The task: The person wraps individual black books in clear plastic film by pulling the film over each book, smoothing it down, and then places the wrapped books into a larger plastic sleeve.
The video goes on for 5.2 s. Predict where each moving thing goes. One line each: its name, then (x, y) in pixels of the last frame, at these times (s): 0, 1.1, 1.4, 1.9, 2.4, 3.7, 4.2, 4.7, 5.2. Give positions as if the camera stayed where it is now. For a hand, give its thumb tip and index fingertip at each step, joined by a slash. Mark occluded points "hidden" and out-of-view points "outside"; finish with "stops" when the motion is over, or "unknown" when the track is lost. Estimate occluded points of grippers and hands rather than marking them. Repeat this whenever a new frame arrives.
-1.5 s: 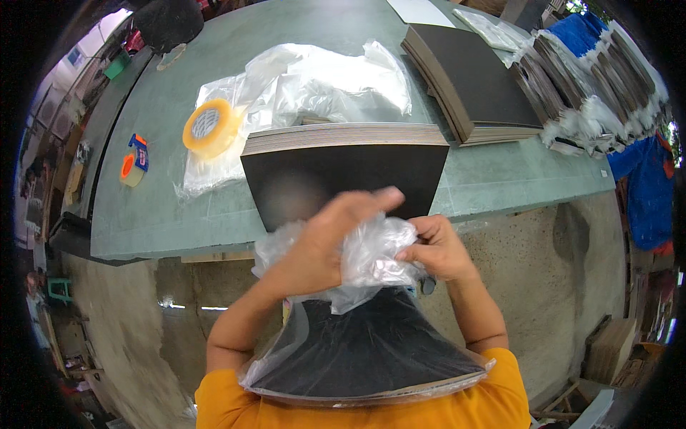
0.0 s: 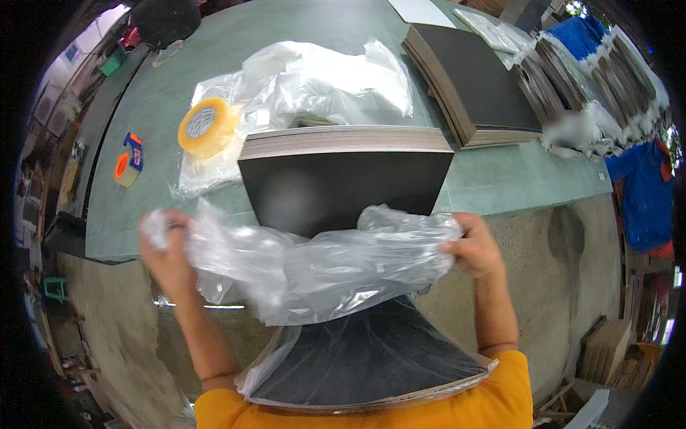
bunch of clear plastic bags: (311, 266) (286, 233) (287, 272) (378, 316) (302, 274) (256, 270) (252, 282) (236, 292) (257, 287)
black and white board: (345, 193) (345, 193) (345, 193) (345, 193) (345, 193) (345, 259) (345, 276) (371, 306) (373, 320)
left hand: (192, 229)/(188, 217) (234, 198)/(229, 200) (385, 295)/(374, 282) (327, 324)/(338, 309) (294, 272)/(290, 267) (245, 226)/(238, 188) (239, 256)/(238, 230) (294, 306)/(297, 297) (342, 328)/(342, 320)
right hand: (439, 247)/(434, 236) (420, 238)/(408, 239) (424, 279)/(421, 238) (455, 325)/(428, 343) (452, 335)/(448, 325) (493, 216)/(484, 189) (493, 270)/(494, 251) (410, 288)/(406, 285) (379, 339)/(360, 327)

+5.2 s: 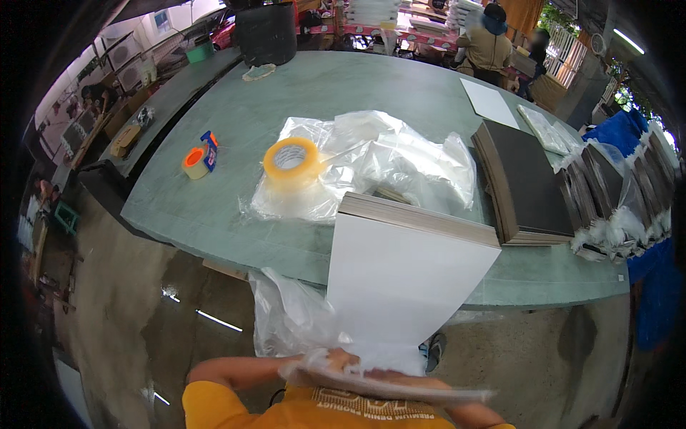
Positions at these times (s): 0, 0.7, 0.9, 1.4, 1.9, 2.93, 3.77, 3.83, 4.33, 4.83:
bunch of clear plastic bags: (292, 316) (366, 338) (365, 320) (381, 324) (380, 308) (315, 298) (364, 329) (371, 337) (382, 299) (302, 288)
black and white board: (386, 375) (373, 391) stops
left hand: (357, 374)/(358, 368) (399, 301)/(396, 289) (394, 280)/(389, 271) (383, 356)/(389, 340) (335, 268)/(334, 257) (438, 334)/(439, 317) (382, 336)/(387, 337) (376, 352)/(376, 350) (362, 342)/(353, 335) (322, 233)/(337, 195)
right hand: (390, 391)/(374, 378) (409, 332)/(409, 320) (427, 361)/(422, 337) (447, 310)/(448, 310) (507, 302)/(504, 296) (480, 320)/(498, 289) (502, 346)/(487, 326) (474, 340)/(472, 319) (485, 327)/(486, 312) (507, 279)/(498, 244)

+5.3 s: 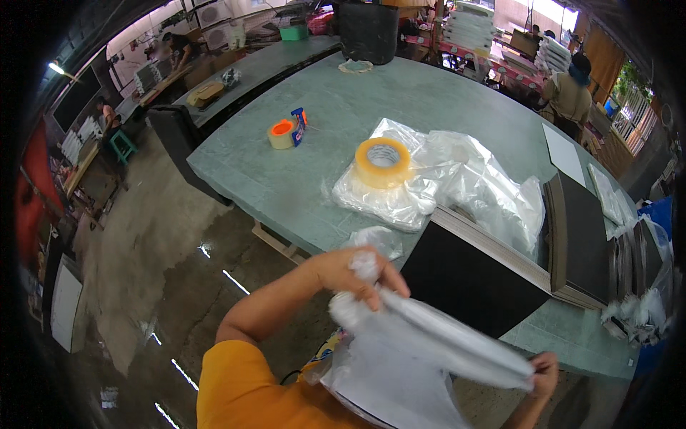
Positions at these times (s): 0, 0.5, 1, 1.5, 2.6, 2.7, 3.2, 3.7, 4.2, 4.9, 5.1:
bunch of clear plastic bags: (364, 279) (335, 323) (360, 282) (435, 303) (422, 293) (438, 296) (425, 291) (438, 311) (412, 278) (433, 348) (441, 323)
black and white board: (429, 343) (396, 390) (396, 398) stops
left hand: (378, 302)/(398, 293) (369, 330)/(371, 317) (425, 343)/(429, 337) (452, 310)/(449, 288) (350, 207)/(349, 208) (386, 230)/(386, 222) (399, 244)/(393, 238) (459, 310)/(454, 301) (472, 348)/(470, 332) (467, 350)/(458, 347) (411, 341)/(416, 333)
right hand: (521, 374)/(527, 357) (489, 374)/(480, 373) (405, 359)/(408, 346) (458, 330)/(473, 296) (511, 330)/(506, 329) (492, 328)/(488, 324) (502, 318)/(494, 318) (496, 307)/(484, 310) (522, 347)/(530, 327) (459, 401)/(447, 388) (486, 352)/(485, 333)

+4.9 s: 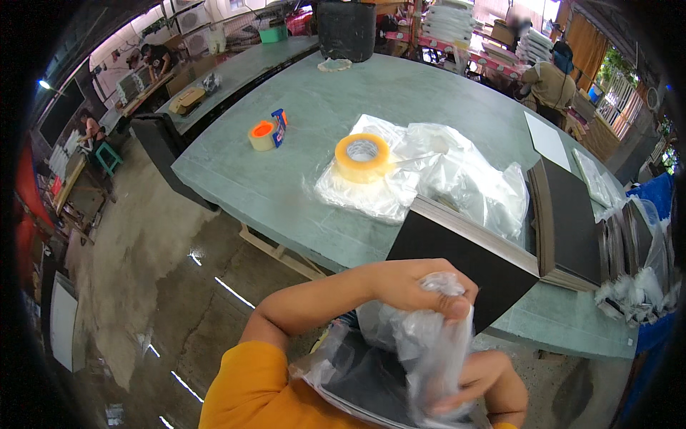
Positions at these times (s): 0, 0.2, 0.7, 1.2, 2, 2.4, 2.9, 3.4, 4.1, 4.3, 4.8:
bunch of clear plastic bags: (423, 338) (431, 313) (401, 315) (370, 289) (307, 332) (317, 326) (301, 342) (324, 304) (426, 327) (423, 301) (431, 312)
black and white board: (466, 263) (466, 263) (466, 263) (452, 291) (399, 360) (389, 387) (385, 387) (384, 398) (422, 380) stops
left hand: (457, 337)/(448, 335) (402, 332)/(406, 324) (360, 315)/(359, 309) (375, 231)/(417, 206) (326, 314)/(335, 315) (348, 317)/(346, 311) (352, 323)/(352, 314) (354, 391)/(358, 388) (437, 292)/(426, 293) (430, 270)/(420, 270) (441, 281)/(433, 273)
right hand: (455, 390)/(442, 378) (479, 340)/(477, 321) (494, 352)/(495, 335) (530, 310)/(537, 269) (456, 379)/(447, 368) (464, 356)/(460, 354) (429, 395)/(414, 383) outside/(383, 401) (449, 328)/(450, 310) (438, 349)/(442, 325) (469, 342)/(468, 342)

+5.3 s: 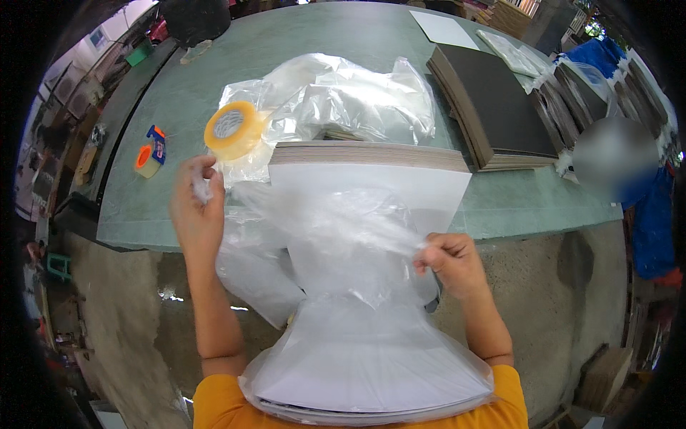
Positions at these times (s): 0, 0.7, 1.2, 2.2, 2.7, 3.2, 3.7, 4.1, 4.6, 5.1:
bunch of clear plastic bags: (316, 241) (368, 249) (362, 265) (352, 274) (260, 288) (257, 316) (268, 309) (256, 298) (338, 285) (337, 262)
black and white board: (367, 209) (367, 209) (367, 209) (367, 209) (362, 228) (367, 304) (362, 354) (369, 362) (366, 358) (366, 358)
left hand: (241, 188)/(233, 179) (344, 244)/(355, 221) (351, 231)/(358, 230) (302, 299)/(299, 290) (245, 214)/(264, 166) (258, 293)/(273, 273) (280, 332)/(289, 326) (360, 299)/(358, 297) (328, 203)/(324, 206) (310, 197)/(302, 207)
right hand: (426, 255)/(425, 265) (373, 280)/(386, 236) (379, 279)/(377, 286) (455, 283)/(452, 269) (486, 222)/(469, 181) (474, 294)/(466, 282) (459, 305)/(443, 308) (363, 333)/(357, 312) (385, 278)/(385, 234) (389, 304)/(377, 272)

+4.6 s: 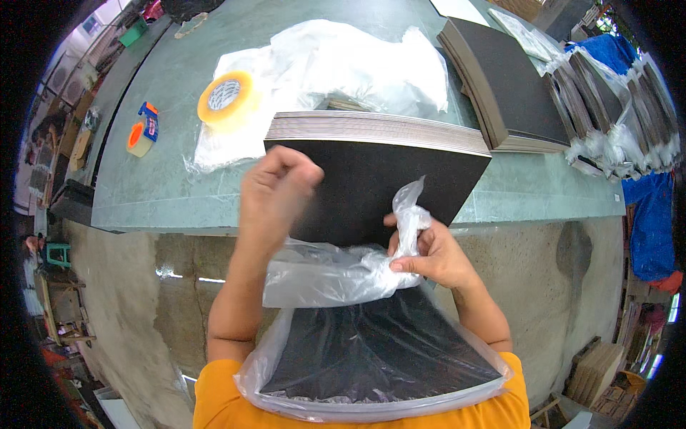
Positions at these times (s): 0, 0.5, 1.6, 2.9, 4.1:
bunch of clear plastic bags: (343, 270) (342, 246) (378, 255) (378, 274) (377, 330)
left hand: (333, 180)/(328, 183) (313, 174)/(303, 185) (362, 231)/(356, 229) (393, 290)/(387, 265) (343, 272)/(335, 276)
right hand: (394, 263)/(394, 216) (397, 292)/(384, 256) (437, 257)/(431, 248) (483, 257)/(479, 232) (468, 335)/(437, 300)

